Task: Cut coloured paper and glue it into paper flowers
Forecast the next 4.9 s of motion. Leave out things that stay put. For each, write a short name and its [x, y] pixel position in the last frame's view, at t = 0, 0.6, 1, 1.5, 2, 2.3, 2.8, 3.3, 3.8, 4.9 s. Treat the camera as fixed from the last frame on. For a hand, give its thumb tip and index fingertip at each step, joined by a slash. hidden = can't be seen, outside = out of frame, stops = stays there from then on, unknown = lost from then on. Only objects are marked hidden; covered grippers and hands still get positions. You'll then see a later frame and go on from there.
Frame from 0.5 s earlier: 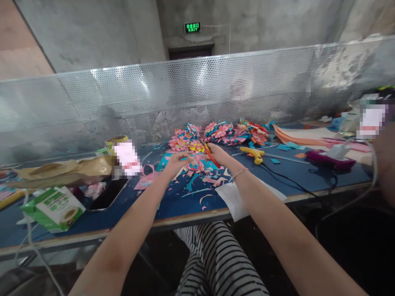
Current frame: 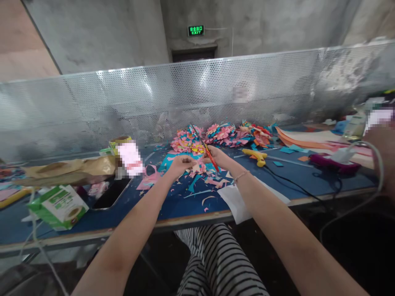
red and yellow scissors: [206, 150] [206, 150] [205, 152] [211, 145] [199, 153] [199, 153] [201, 151] [202, 152] [206, 148] [197, 159]
small pink paper piece: hidden hidden [200, 159] [200, 155] [197, 164] [196, 163] [195, 160] [192, 157] [193, 157] [175, 150]
cream paper scrap: [196, 168] [191, 166] [193, 165] [192, 164] [189, 167] [187, 169] [183, 171] [180, 174] stops
left hand: [198, 163]/[195, 164] [194, 159]/[190, 160] [197, 161]/[191, 159] [194, 158]/[191, 160] [195, 158]/[194, 162] [198, 161]/[194, 161] [196, 162]/[191, 161] [193, 158]/[188, 156] [195, 159]/[190, 158] [179, 147]/[173, 153]
right hand: [200, 163]/[206, 154] [213, 157]/[212, 152] [196, 160]/[203, 154] [202, 154]/[206, 149] [199, 161]/[203, 157] [200, 160]/[203, 156] [200, 159]/[204, 154] [196, 162]/[202, 155] [195, 157]/[204, 152] [192, 165]/[197, 164]

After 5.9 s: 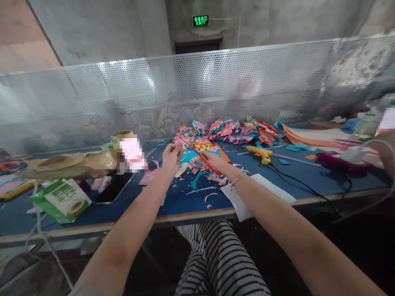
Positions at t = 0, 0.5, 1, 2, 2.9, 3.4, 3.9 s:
red and yellow scissors: [201, 156] [201, 156] [201, 156] [208, 159] stops
left hand: [182, 143]/[176, 147] [182, 143]/[176, 147] [182, 142]/[176, 148] [184, 149]/[182, 149] stops
right hand: [194, 160]/[200, 160] [194, 160]/[200, 162] [194, 160]/[202, 163] [200, 163]/[207, 164] stops

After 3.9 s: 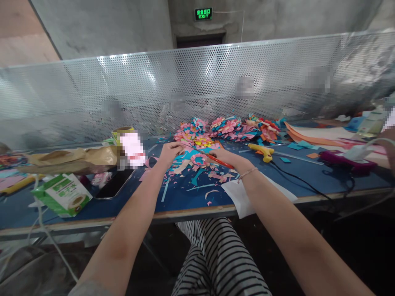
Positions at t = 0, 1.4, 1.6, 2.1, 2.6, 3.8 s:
red and yellow scissors: [209, 156] [209, 158] [209, 158] [209, 157] [210, 157] [210, 142]
small pink paper piece: [185, 146] [183, 145] [184, 145] [185, 144] [178, 141] [196, 151]
left hand: [185, 147]/[184, 148] [182, 141]/[181, 143] [182, 143]/[182, 144] [184, 143]/[184, 146] [179, 140]/[176, 142] [197, 150]/[190, 151]
right hand: [203, 161]/[210, 163] [203, 163]/[213, 165] [203, 163]/[214, 165] [203, 163]/[214, 164] [206, 163]/[211, 159] [201, 148]/[207, 146]

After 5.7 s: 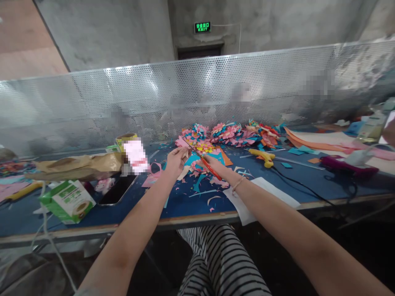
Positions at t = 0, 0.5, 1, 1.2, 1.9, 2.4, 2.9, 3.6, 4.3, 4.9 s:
red and yellow scissors: [202, 159] [202, 158] [201, 157] [202, 158] [201, 159] [202, 159] [202, 158] [205, 155] [205, 154] [207, 152]
small pink paper piece: [183, 146] [184, 146] [183, 145] [183, 145] [185, 146] [186, 146] [189, 149] [186, 149] [196, 156] [196, 157]
left hand: [190, 146]/[186, 151] [190, 147]/[186, 150] [190, 147]/[186, 150] [188, 146]/[185, 149] [191, 147]/[190, 152] [191, 147]/[188, 151] [195, 151]/[193, 153] [192, 152]/[186, 153] [191, 161]/[192, 161] [192, 158]/[191, 158]

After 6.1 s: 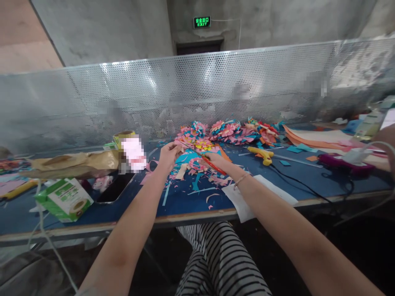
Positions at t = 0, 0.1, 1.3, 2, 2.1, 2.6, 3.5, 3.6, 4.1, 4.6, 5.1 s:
red and yellow scissors: [204, 157] [203, 157] [204, 158] [205, 161] [205, 161] [204, 162] [210, 153] [210, 146] [214, 145] [221, 157] [230, 161]
small pink paper piece: [180, 146] [179, 146] [181, 147] [179, 147] [179, 147] [179, 147] [182, 146] [188, 148] [192, 151] [190, 153] [196, 153]
left hand: [184, 145]/[181, 147] [183, 145]/[181, 148] [183, 146]/[180, 149] [181, 151]/[184, 152] [180, 151]/[184, 151] [178, 151]/[182, 154] [180, 145]/[179, 148] [186, 147]/[184, 150] [192, 150]/[189, 152] [192, 153]/[188, 154] [195, 155]/[194, 152]
right hand: [195, 162]/[205, 163] [195, 163]/[206, 163] [196, 162]/[204, 164] [200, 165]/[213, 168] [200, 166]/[213, 168] [202, 166]/[214, 168] [202, 157]/[209, 156] [200, 155]/[205, 152] [203, 153]/[207, 150] [219, 160]/[223, 160] [197, 155]/[199, 158]

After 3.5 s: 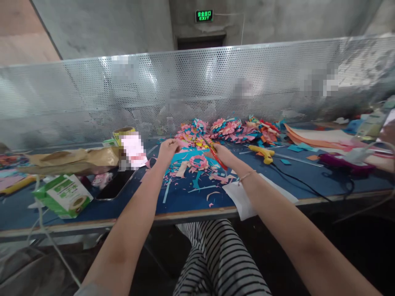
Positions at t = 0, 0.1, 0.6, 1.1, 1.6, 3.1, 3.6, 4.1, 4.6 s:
red and yellow scissors: [213, 150] [213, 144] [216, 142] [223, 155] [234, 159] stops
small pink paper piece: [182, 144] [189, 146] [193, 149] [191, 151] [197, 151] [193, 151] [192, 153] [193, 152] [195, 151]
yellow glue gun: [263, 152] [263, 152] [263, 152] [263, 152] [263, 152] [263, 152] [251, 137] [240, 124] [216, 137]
left hand: [181, 143]/[180, 146] [186, 144]/[184, 147] [193, 147]/[189, 150] [193, 150]/[188, 152] [196, 153]/[195, 150] [196, 150]/[193, 148] [197, 152]/[193, 149] [197, 154]/[194, 151] [198, 156]/[192, 149]
right hand: [202, 155]/[209, 154] [200, 152]/[206, 150] [204, 151]/[208, 148] [220, 158]/[223, 158] [198, 153]/[200, 155] [225, 144]/[222, 144] unknown

